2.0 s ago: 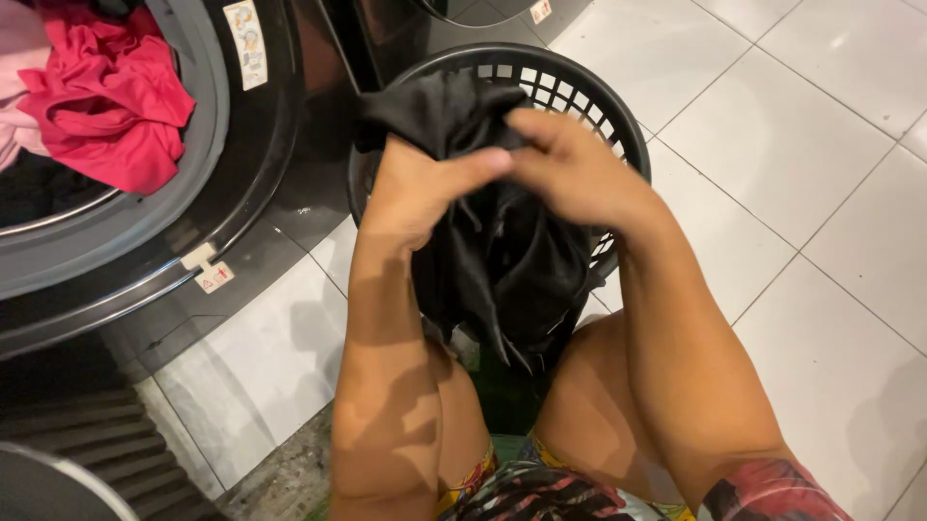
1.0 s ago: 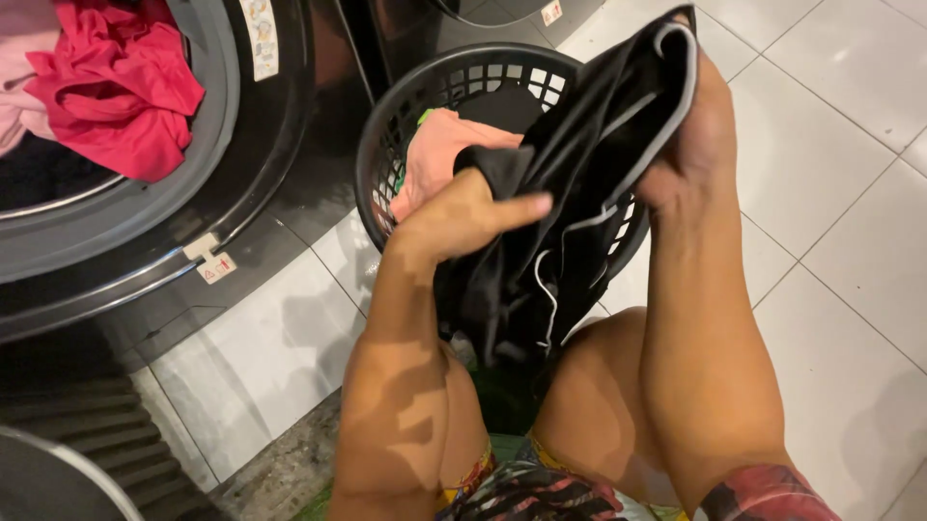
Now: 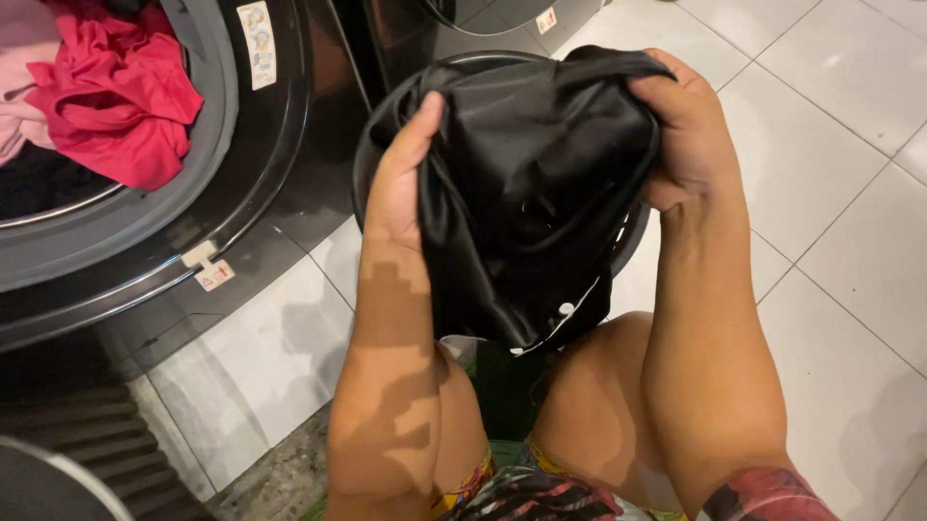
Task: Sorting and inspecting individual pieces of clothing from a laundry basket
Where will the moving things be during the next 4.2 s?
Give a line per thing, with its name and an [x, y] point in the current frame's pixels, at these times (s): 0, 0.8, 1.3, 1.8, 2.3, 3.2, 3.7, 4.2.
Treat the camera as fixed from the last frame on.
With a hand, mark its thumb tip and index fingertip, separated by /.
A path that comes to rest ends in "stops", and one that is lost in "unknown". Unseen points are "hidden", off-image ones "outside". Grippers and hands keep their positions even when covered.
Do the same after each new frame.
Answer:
black satin shirt with white piping and buttons: [521, 188] [480, 218] [521, 221] [515, 240] [504, 211] [463, 204] [511, 259] [495, 238]
left hand: [435, 111]/[465, 102] [427, 115]/[456, 114] [482, 211]/[447, 179] [535, 134]/[522, 130] [451, 117]/[442, 105] [337, 99]/[361, 94] [558, 197]/[537, 153] [494, 141]/[497, 141]
right hand: [632, 92]/[615, 72] [491, 159]/[473, 146] [621, 65]/[619, 52] [578, 95]/[592, 50] [584, 89]/[588, 101] [552, 182]/[554, 175] [542, 114]/[535, 107] [507, 153]/[536, 137]

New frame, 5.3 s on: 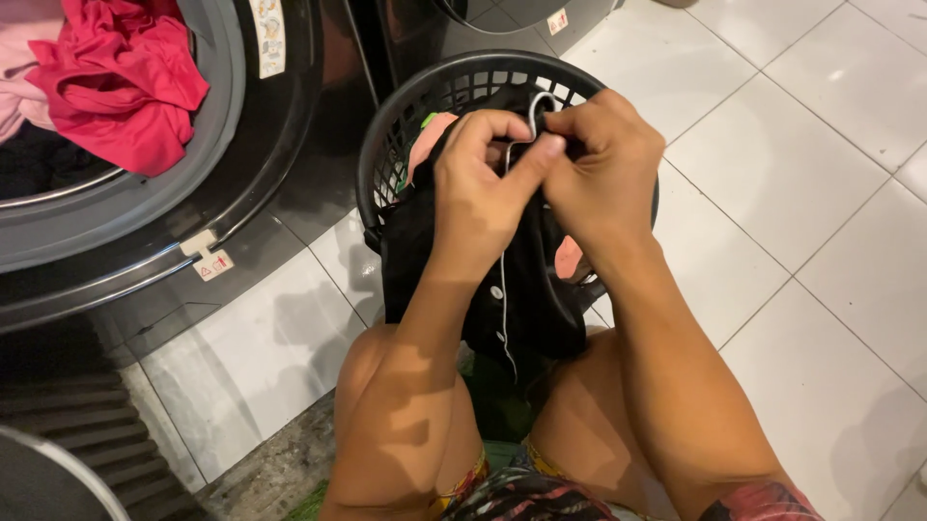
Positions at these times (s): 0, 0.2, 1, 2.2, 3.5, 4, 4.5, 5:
left hand: [545, 147]/[525, 141] [532, 139]/[518, 145] [497, 128]/[504, 140] [513, 180]/[520, 95] [524, 149]/[528, 125] [527, 153]/[540, 146] [546, 213]/[549, 172] [526, 189]/[532, 156]
right hand: [549, 141]/[547, 127] [541, 137]/[543, 129] [529, 153]/[520, 129] [534, 185]/[515, 184] [535, 146]/[523, 130] [569, 115]/[554, 119] [613, 98]/[602, 93] [597, 151]/[596, 73]

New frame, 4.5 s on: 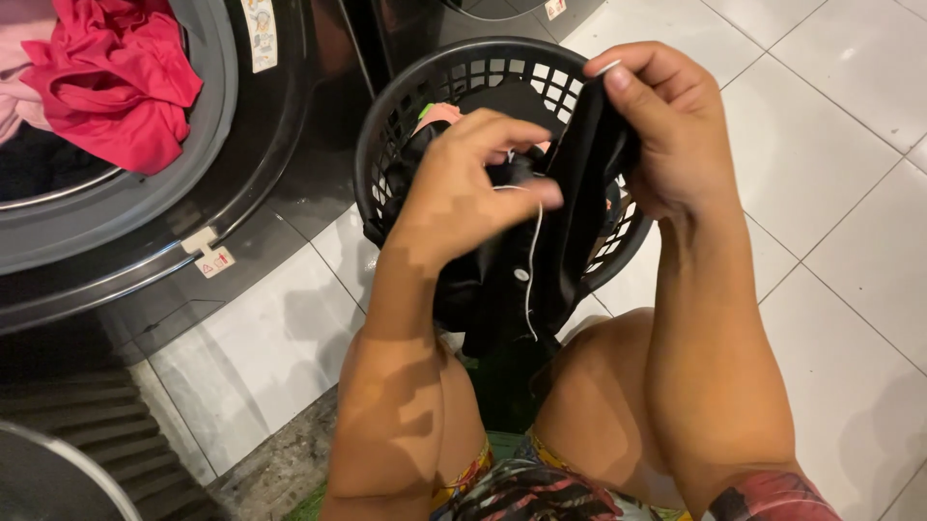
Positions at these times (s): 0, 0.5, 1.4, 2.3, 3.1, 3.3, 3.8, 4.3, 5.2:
black satin shirt with white piping and buttons: [524, 246] [505, 238] [510, 244] [512, 234] [517, 219] stops
left hand: [543, 197]/[545, 155] [522, 174]/[528, 139] [499, 141]/[492, 130] [519, 117]/[477, 122] [507, 110]/[500, 111] [514, 111]/[505, 100] [526, 125]/[520, 117] [525, 130]/[526, 117] [527, 114]/[519, 97]
right hand: [610, 75]/[598, 71] [595, 132]/[592, 50] [528, 148]/[516, 136] [537, 115]/[543, 111] [532, 108]/[534, 95] [540, 102]/[531, 104] [550, 111]/[545, 110] [549, 123]/[546, 123] [539, 106]/[539, 117]

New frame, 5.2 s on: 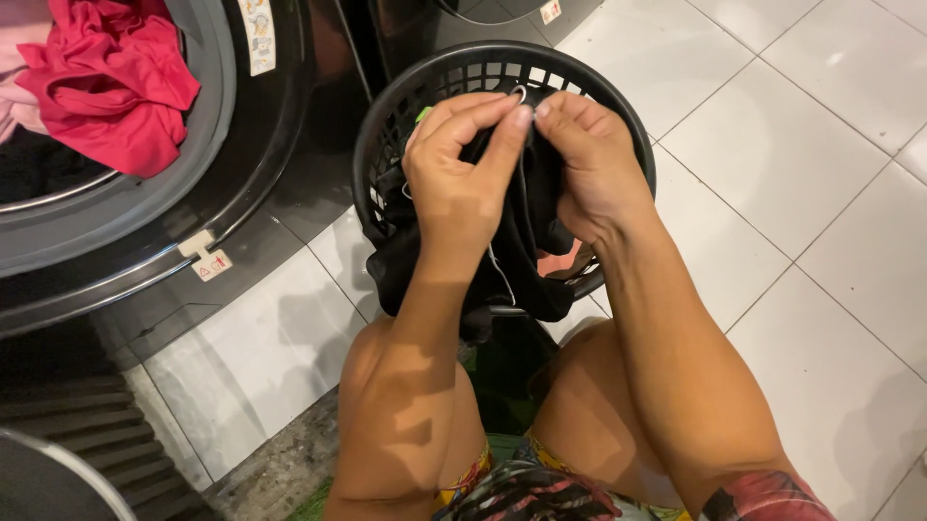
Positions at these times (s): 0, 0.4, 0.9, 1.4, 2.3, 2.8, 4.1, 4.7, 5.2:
black satin shirt with white piping and buttons: [519, 232] [508, 224] [498, 225] [498, 221] [524, 232] [515, 212] [513, 223] [508, 217] [546, 191]
left hand: [525, 121]/[517, 105] [499, 121]/[514, 114] [426, 98]/[437, 88] [462, 114]/[391, 84] [512, 142]/[506, 146] [484, 117]/[482, 117] [482, 135]/[495, 124] [448, 120]/[457, 116] [516, 216]/[479, 106]
right hand: [536, 113]/[536, 124] [538, 110]/[535, 106] [526, 174]/[518, 126] [514, 158]/[509, 154] [533, 143]/[521, 129] [551, 125]/[535, 112] [560, 110]/[570, 90] [596, 99]/[602, 81] [596, 120]/[593, 62]

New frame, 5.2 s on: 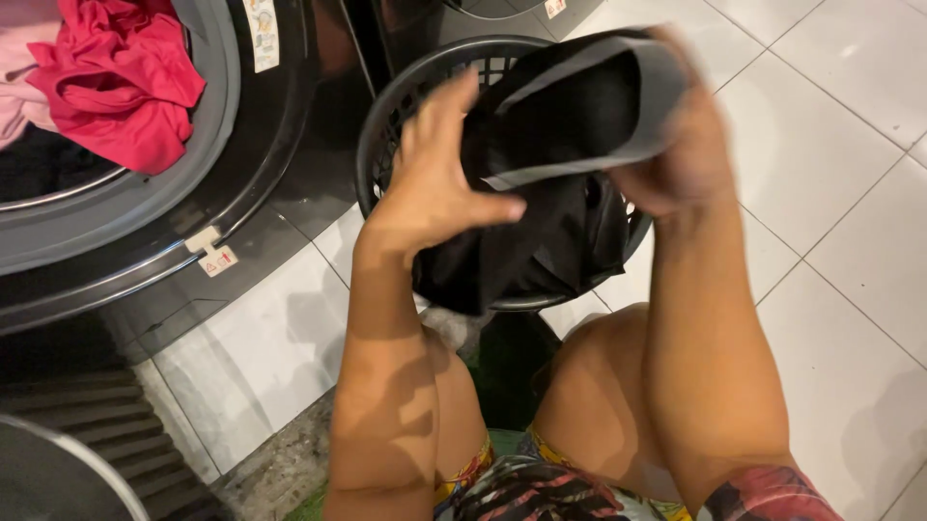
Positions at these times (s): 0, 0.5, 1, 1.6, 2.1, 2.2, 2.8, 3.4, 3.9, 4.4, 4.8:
black satin shirt with white piping and buttons: [539, 181] [519, 192] [419, 152] [360, 170] [367, 193] [407, 198] [408, 109] [28, 97] [112, 175] stops
left hand: [514, 209]/[476, 97] [523, 167]/[517, 79] [394, 141]/[371, 99] [362, 156]/[317, 95] [416, 173]/[363, 89] [440, 177]/[400, 96] [369, 109]/[370, 102] [118, 146]/[21, 107] [59, 163]/outside [396, 142]/[386, 115] [547, 184]/[543, 180]
right hand: [593, 110]/[590, 51] [545, 160]/[549, 155] [491, 196]/[488, 111] [476, 249]/[477, 217] [466, 164]/[451, 155] [465, 149]/[449, 146] [486, 171]/[490, 146] [254, 107]/[264, 65] outside [387, 117]/[381, 107] [569, 190]/[551, 176]

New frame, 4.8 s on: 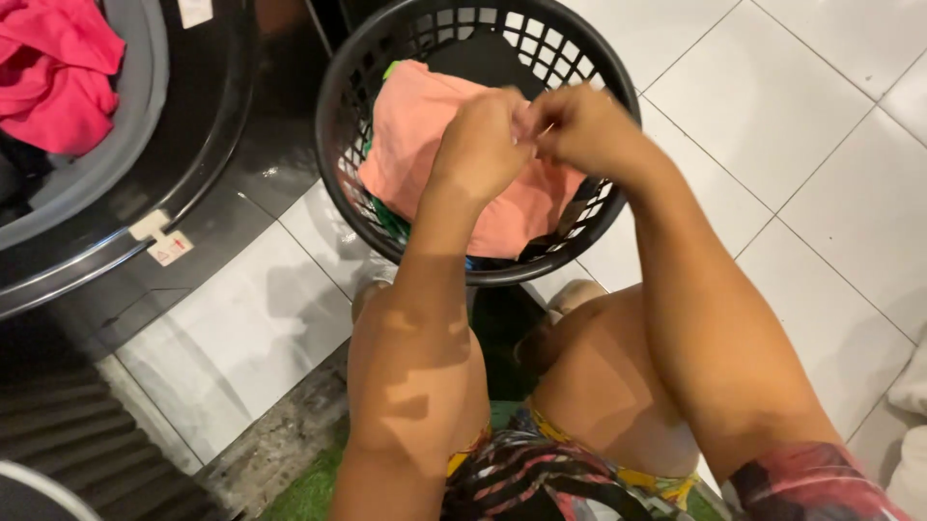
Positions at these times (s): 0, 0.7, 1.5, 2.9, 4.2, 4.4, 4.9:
peach garment: [456, 166] [472, 156] [486, 126] [534, 134] [495, 157] [519, 96] [470, 136]
left hand: [525, 145]/[520, 141] [536, 178]/[508, 165] [423, 51]/[440, 38] [505, 145]/[512, 79] [403, 72]/[424, 43] [462, 148]/[447, 128] [418, 68]/[445, 55]
right hand: [547, 151]/[528, 136] [562, 141]/[541, 130] [580, 104]/[550, 78] [589, 23]/[583, 8] [566, 94]/[562, 83] [622, 29]/outside [593, 32]/outside

